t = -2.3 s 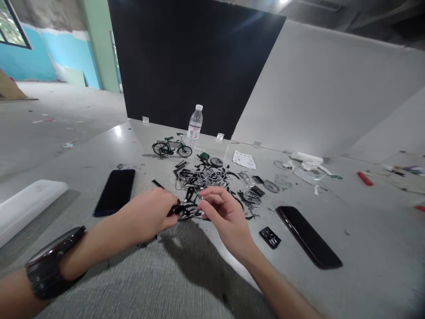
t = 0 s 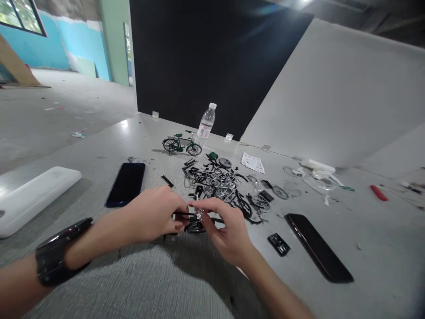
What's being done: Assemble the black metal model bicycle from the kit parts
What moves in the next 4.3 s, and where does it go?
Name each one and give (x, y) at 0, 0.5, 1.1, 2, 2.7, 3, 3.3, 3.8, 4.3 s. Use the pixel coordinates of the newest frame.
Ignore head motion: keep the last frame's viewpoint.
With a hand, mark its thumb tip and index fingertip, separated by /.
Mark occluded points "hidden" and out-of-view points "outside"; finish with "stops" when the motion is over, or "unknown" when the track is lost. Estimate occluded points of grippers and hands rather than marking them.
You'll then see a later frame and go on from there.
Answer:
black model bicycle: (178, 226) (176, 243) (177, 247) (182, 246) (210, 200) (210, 201) (208, 201) (211, 198) (212, 199)
small silver bicycle part: (198, 214) (199, 214) (200, 219) (203, 221) (242, 195) (240, 195) (237, 196) (242, 194) (243, 192)
left hand: (178, 222)/(176, 230) (186, 235)/(169, 231) (188, 242)/(171, 240) (194, 239)/(179, 240) (199, 197)/(192, 192) (201, 203)/(196, 192) (205, 210)/(203, 198) (197, 188)/(198, 183) (197, 195)/(198, 185)
right hand: (202, 213)/(191, 207) (195, 223)/(193, 209) (195, 228)/(193, 217) (200, 223)/(193, 217) (237, 199)/(235, 189) (235, 199)/(234, 189) (233, 200)/(233, 190) (238, 198)/(236, 188) (239, 195)/(238, 183)

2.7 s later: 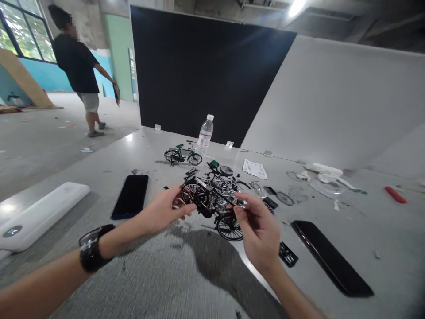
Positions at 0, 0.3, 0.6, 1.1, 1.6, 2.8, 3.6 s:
black model bicycle: (210, 209) (210, 210) (208, 210) (211, 207) (212, 208) (195, 184) (170, 162)
left hand: (199, 206)/(193, 202) (201, 213)/(197, 201) (204, 219)/(203, 208) (196, 197)/(198, 192) (197, 204)/(198, 194) (186, 189)/(183, 182) (168, 169)/(162, 164)
right hand: (236, 207)/(234, 197) (234, 207)/(232, 197) (232, 208)/(232, 198) (236, 206)/(234, 196) (238, 203)/(236, 191) (251, 195)/(246, 186) (239, 201)/(237, 195)

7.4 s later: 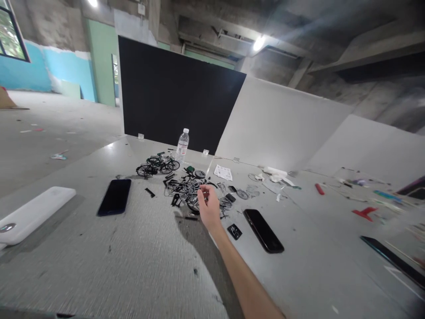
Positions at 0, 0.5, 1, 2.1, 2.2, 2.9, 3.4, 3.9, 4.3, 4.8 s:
silver parts sprue: (191, 191) (191, 191) (191, 191) (191, 191) (191, 191) (199, 177) (169, 205) (173, 220) (172, 221) (169, 223)
right hand: (200, 189)/(200, 187) (188, 195)/(186, 190) (189, 183)/(186, 185) (186, 195)/(182, 189) (185, 195)/(182, 192) (208, 179)/(207, 177) (182, 195)/(181, 198) (175, 203)/(174, 201) (174, 203)/(177, 203) (177, 204)/(177, 205)

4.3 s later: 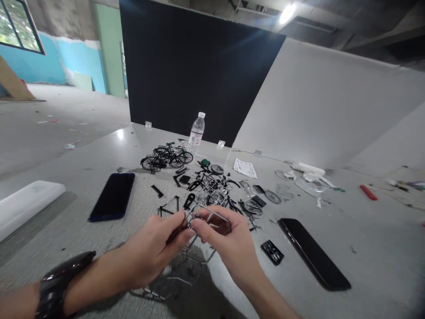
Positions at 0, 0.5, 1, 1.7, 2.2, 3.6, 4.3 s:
left hand: (191, 229)/(180, 242) (193, 227)/(187, 243) (195, 228)/(186, 240) (190, 220)/(186, 229) (190, 216)/(185, 226) (185, 218)/(179, 227) (189, 214)/(184, 223)
right hand: (191, 219)/(194, 218) (195, 222)/(196, 220) (200, 211)/(196, 219) (198, 213)/(195, 223) (188, 218)/(195, 224) (188, 215)/(193, 224) (190, 213)/(194, 210)

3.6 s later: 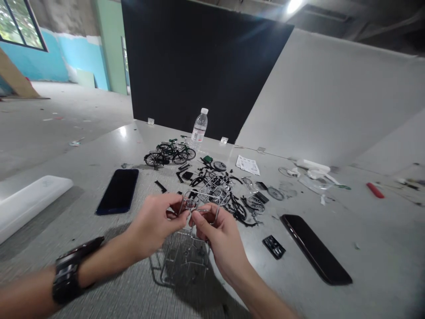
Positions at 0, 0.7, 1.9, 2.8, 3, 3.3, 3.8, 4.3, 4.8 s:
silver parts sprue: (193, 235) (194, 233) (202, 222) (203, 201) (203, 202) (204, 202) (200, 204) stops
left hand: (188, 212)/(183, 221) (193, 208)/(188, 217) (194, 211)/(193, 215) (192, 198)/(194, 212) (196, 210)/(197, 207) (195, 208)/(197, 208) (193, 209)/(190, 217) (192, 210)/(191, 215) (191, 213)/(188, 220)
right hand: (192, 209)/(197, 218) (194, 207)/(198, 205) (209, 198)/(208, 196) (198, 207)/(200, 208) (202, 204)/(203, 205) (205, 202)/(204, 203) (195, 211)/(197, 212) (194, 213)/(195, 213) (192, 214)/(193, 216)

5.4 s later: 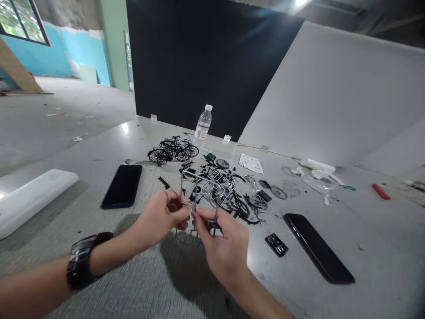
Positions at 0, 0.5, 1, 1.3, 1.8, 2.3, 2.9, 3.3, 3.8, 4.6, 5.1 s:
silver parts sprue: (201, 200) (218, 197) (216, 195) (213, 195) (218, 206) (215, 198) (210, 191) (205, 188) (196, 185) (183, 169) (189, 173)
left hand: (195, 211)/(187, 210) (201, 217)/(202, 203) (201, 208)/(200, 212) (198, 202)/(197, 207) (203, 209)/(199, 215) (198, 201)/(196, 209) (197, 196)/(192, 203) (194, 193)/(190, 201) (194, 198)/(189, 203) (184, 183)/(177, 185) (184, 180)/(181, 186)
right hand: (195, 217)/(190, 215) (210, 200)/(212, 203) (211, 199)/(213, 200) (236, 186)/(215, 193) (200, 212)/(203, 196) (205, 215)/(199, 212) (202, 218)/(196, 216) (211, 213)/(207, 209) (202, 217)/(203, 206) (206, 203)/(202, 199) (199, 217)/(195, 219)

